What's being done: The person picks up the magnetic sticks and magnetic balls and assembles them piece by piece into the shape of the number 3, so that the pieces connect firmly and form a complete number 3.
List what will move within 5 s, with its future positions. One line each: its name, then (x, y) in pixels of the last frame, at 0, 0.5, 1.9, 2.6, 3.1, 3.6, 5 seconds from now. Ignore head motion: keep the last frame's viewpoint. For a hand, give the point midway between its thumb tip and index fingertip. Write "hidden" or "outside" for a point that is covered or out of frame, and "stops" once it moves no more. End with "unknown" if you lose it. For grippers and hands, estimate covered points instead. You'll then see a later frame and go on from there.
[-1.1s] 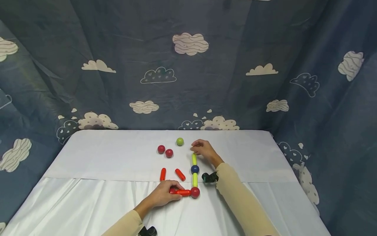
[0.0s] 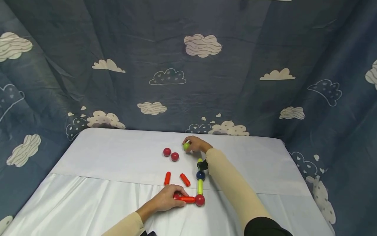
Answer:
green magnetic ball: (186, 147) (188, 146) (199, 153) stops
right hand: (190, 148) (192, 147) (203, 150) (203, 153) (203, 154) (203, 154) (210, 162)

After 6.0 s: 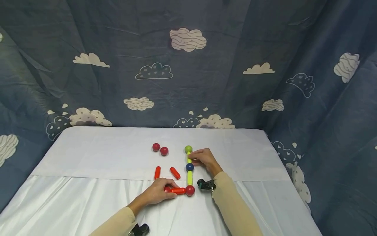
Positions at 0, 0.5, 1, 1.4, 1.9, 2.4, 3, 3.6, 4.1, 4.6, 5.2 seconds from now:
red magnetic stick: (157, 172) (157, 172) (158, 170) (158, 171) (158, 171) (167, 150) (177, 144) (179, 149) stops
left hand: (183, 191) (183, 187) (167, 170) (165, 169) (165, 170) (173, 151) (183, 144) (184, 149) (185, 150) (177, 147) (172, 151)

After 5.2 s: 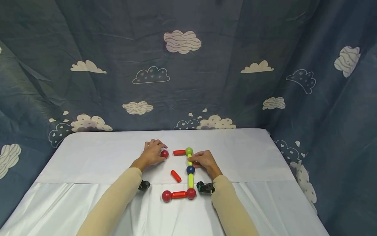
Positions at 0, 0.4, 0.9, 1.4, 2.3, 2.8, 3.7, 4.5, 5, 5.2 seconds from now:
left hand: (172, 153) (172, 153) (174, 152) (177, 152) (180, 174) (179, 178) (180, 173) (184, 170) (182, 168) (176, 162)

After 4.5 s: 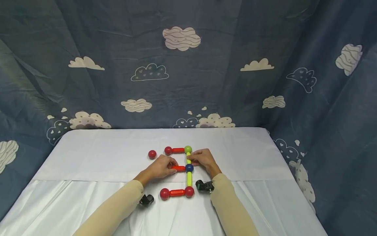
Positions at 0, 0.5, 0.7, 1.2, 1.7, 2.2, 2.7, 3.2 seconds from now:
red magnetic ball: (152, 155) (152, 155) (152, 155) (152, 155) (153, 157) (158, 163) (162, 167) (165, 169)
left hand: (182, 168) (180, 167) (175, 160) (161, 153) (160, 157) (166, 162) (170, 167) (173, 168)

